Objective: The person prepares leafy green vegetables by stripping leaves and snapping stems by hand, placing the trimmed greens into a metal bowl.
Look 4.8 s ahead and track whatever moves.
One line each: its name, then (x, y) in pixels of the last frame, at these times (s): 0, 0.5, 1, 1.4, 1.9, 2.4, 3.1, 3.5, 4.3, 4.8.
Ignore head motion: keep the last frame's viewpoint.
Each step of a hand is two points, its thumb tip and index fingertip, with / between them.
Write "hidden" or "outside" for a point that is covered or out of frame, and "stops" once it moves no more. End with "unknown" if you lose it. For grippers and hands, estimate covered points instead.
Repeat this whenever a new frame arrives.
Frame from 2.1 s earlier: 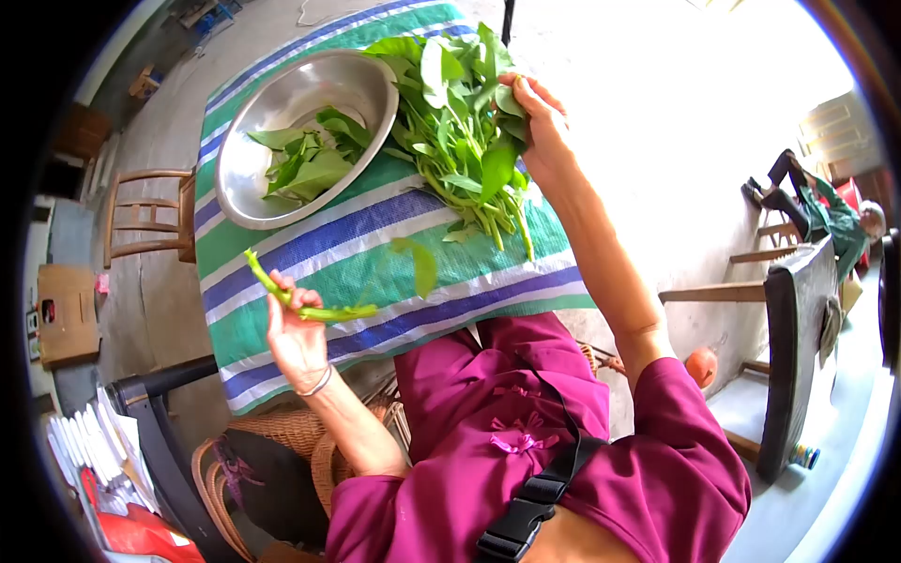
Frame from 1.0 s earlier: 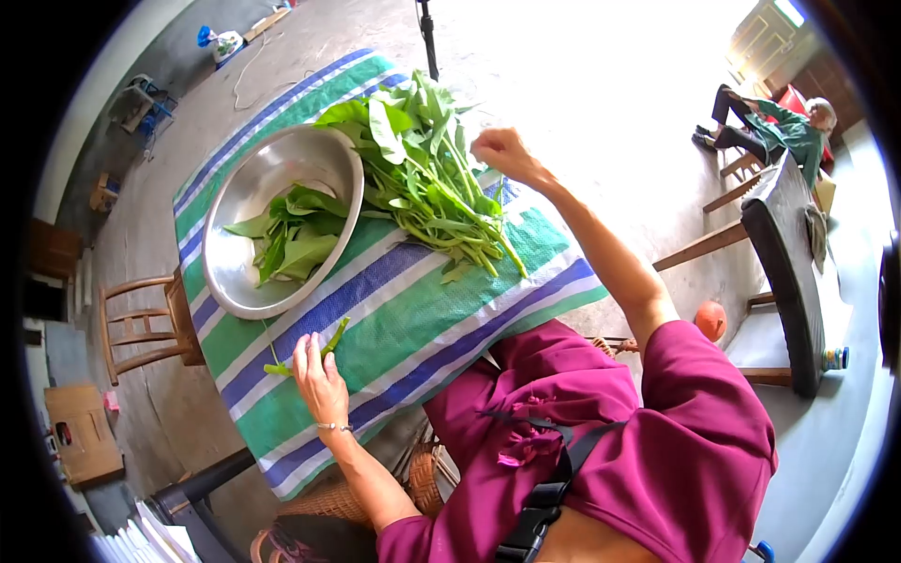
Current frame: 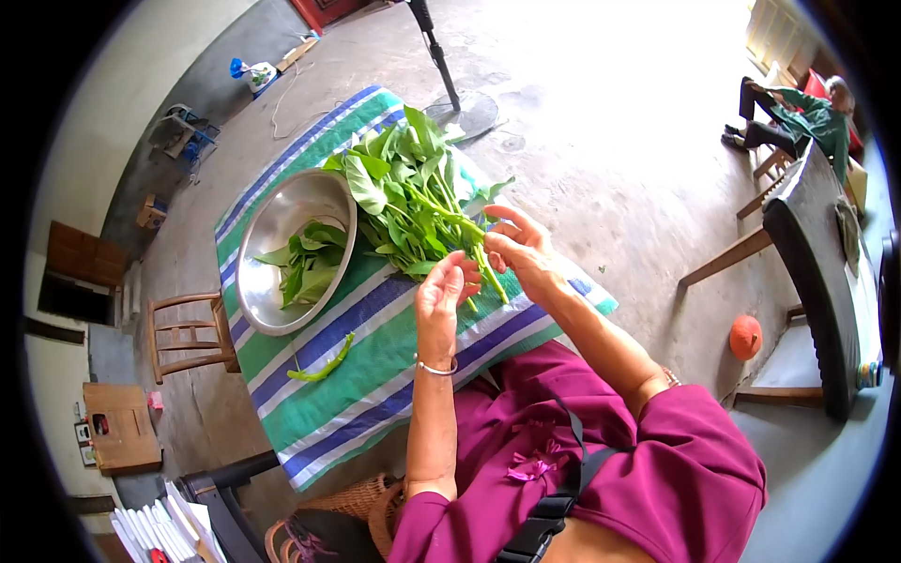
leafy water spinach stalk: (443, 214) (404, 180) (390, 235) (411, 251) (407, 246) (424, 250) (424, 244) (449, 243) (438, 244) (446, 246)
left hand: (458, 268)/(463, 255) (452, 220)/(459, 215) (385, 345)/(397, 332) (383, 362)/(392, 353) (379, 363)/(385, 355) (389, 366)/(393, 350) (394, 356)/(396, 347) (410, 347)/(416, 339) (414, 344)/(419, 339) (415, 347)/(425, 342)
right hand: (485, 243)/(481, 216) (467, 256)/(468, 220) (484, 288)/(476, 276) (497, 266)/(493, 249) (537, 249)/(536, 235) (522, 241)/(509, 228) (604, 190)/(594, 189) (492, 255)/(487, 246) (584, 173)/(570, 175) (490, 264)/(491, 250)

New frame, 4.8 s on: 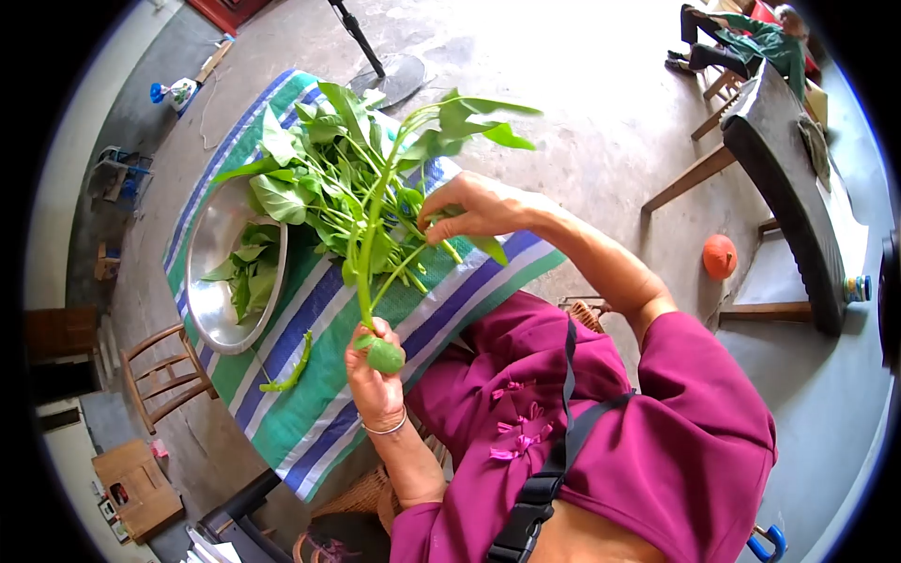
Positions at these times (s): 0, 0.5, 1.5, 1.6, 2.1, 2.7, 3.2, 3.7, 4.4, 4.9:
leafy water spinach stalk: (374, 218) (363, 203) (337, 200) (335, 199) (327, 197) (400, 227) (399, 238) stops
right hand: (427, 227)/(426, 211) (457, 274)/(459, 283) unknown

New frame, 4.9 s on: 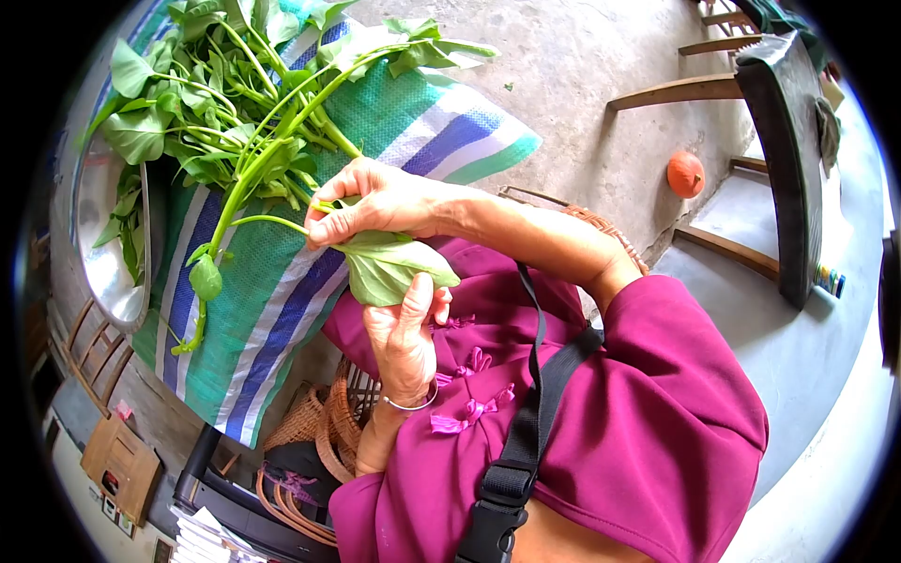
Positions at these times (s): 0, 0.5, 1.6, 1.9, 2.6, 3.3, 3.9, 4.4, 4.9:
leafy water spinach stalk: (266, 156) (265, 156) (271, 163) (255, 159) (112, 180) (85, 210) (96, 190) (129, 138) (189, 137)
handful of plucked green leaves: hidden hidden hidden hidden (402, 221) (350, 247) (330, 286) (258, 206) (280, 151)
left hand: (416, 276)/(418, 259) (420, 284)/(398, 252) (238, 265)/(228, 257) (218, 262)/(225, 252) (178, 303)/(195, 277) (173, 272)/(198, 247) (180, 266)/(213, 248) (205, 264)/(235, 260) (221, 265)/(260, 273)
right hand: (311, 242)/(314, 244) (310, 244)/(314, 248) (326, 249)/(332, 243) (334, 248)/(339, 249) (352, 188)/(344, 193) (298, 189)/(296, 196) (251, 248)/(255, 253) (237, 230)/(203, 218) (258, 218)/(217, 221)

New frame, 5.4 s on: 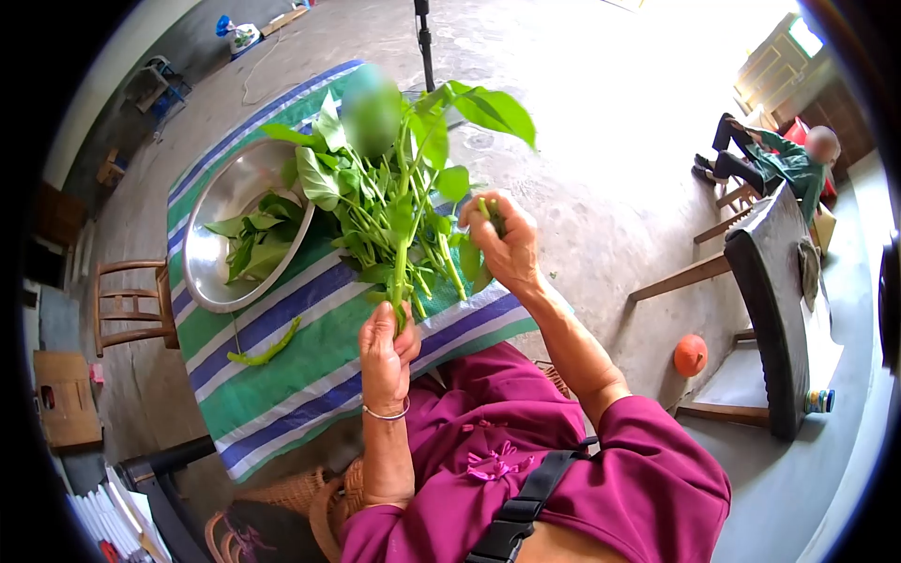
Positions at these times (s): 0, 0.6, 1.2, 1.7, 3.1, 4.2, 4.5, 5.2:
leafy water spinach stalk: (404, 204) (404, 216) (381, 214) (368, 213) (296, 238) (181, 289) (196, 280) (244, 268)
handful of plucked green leaves: (481, 239) (453, 225) (443, 214) (436, 206) (457, 283) (259, 222) (250, 238) hidden
left hand: (382, 302)/(408, 314) (381, 314)/(406, 330) (356, 326)/(377, 345) (339, 334)/(360, 354) (310, 352)/(323, 368) (221, 388)/(241, 399) (229, 379)/(250, 389) (263, 371)/(290, 380)
right hand: (474, 213)/(475, 206) (427, 230)/(430, 213) (452, 216)/(447, 200) (436, 215)/(428, 191) (468, 241)/(464, 242) (249, 198)/(268, 182) (265, 192)/(262, 179) (284, 303)/(277, 299)

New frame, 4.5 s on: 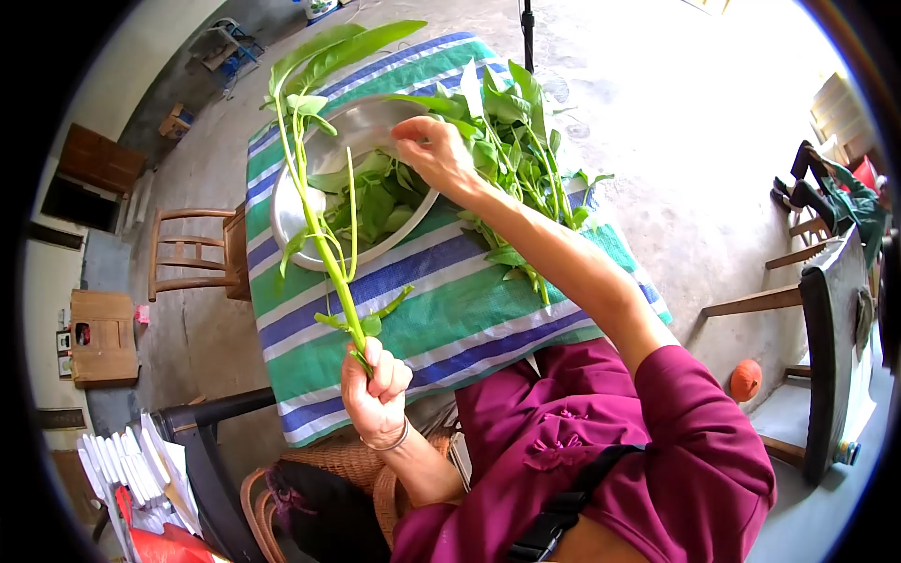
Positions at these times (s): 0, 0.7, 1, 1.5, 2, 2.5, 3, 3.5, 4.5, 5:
leafy water spinach stalk: (315, 232) (392, 227) (400, 222) (427, 224) (400, 221) (378, 231) (421, 222) (459, 241) (496, 249) (508, 238)
left hand: (345, 349)/(371, 363) (395, 345)/(425, 358) (417, 350)/(443, 365) (426, 348)/(453, 367) (413, 352)/(441, 365) (394, 352)/(421, 359) (417, 346)/(436, 358) (424, 361)/(442, 373) (465, 325)/(438, 307) (521, 250)/(516, 249)
right hand: (404, 148)/(397, 134) (437, 273)/(437, 268) (479, 204)/(478, 189) (471, 268)/(463, 260) (466, 136)/(463, 141) (386, 163)/(386, 158) (471, 188)/(437, 171) (530, 190)/(509, 172) (531, 236)/(536, 231) (550, 220)/(531, 204)

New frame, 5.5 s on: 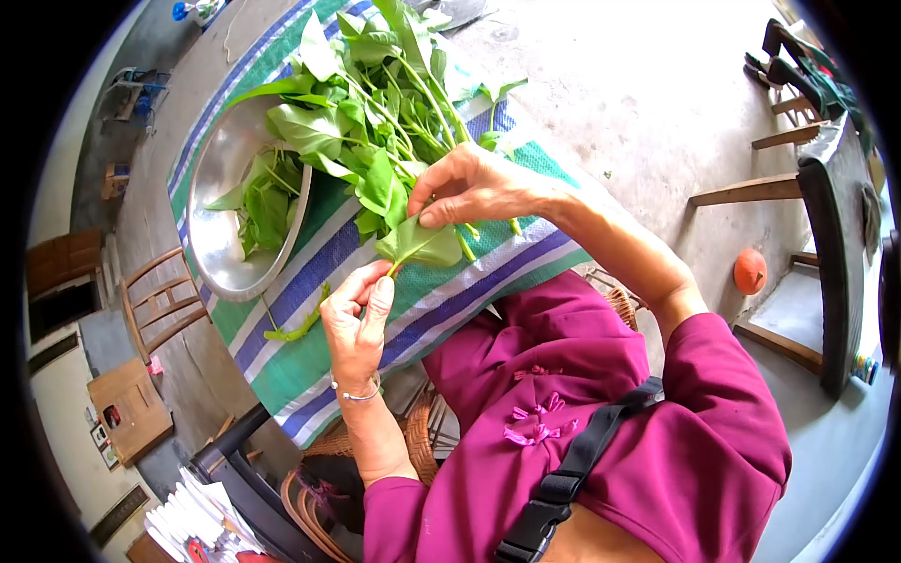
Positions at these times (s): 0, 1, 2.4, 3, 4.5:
leafy water spinach stalk: (383, 260) (392, 269) (384, 303) (374, 282) (298, 345)
left hand: (388, 280)/(388, 264) (397, 280)/(399, 273) (385, 311)/(380, 305) (378, 302)/(371, 300) (303, 392)/(313, 381)
right hand: (425, 225)/(415, 219) (453, 208)/(437, 193) (392, 318)/(367, 315) (402, 307)/(386, 294) (327, 307)/(315, 293)

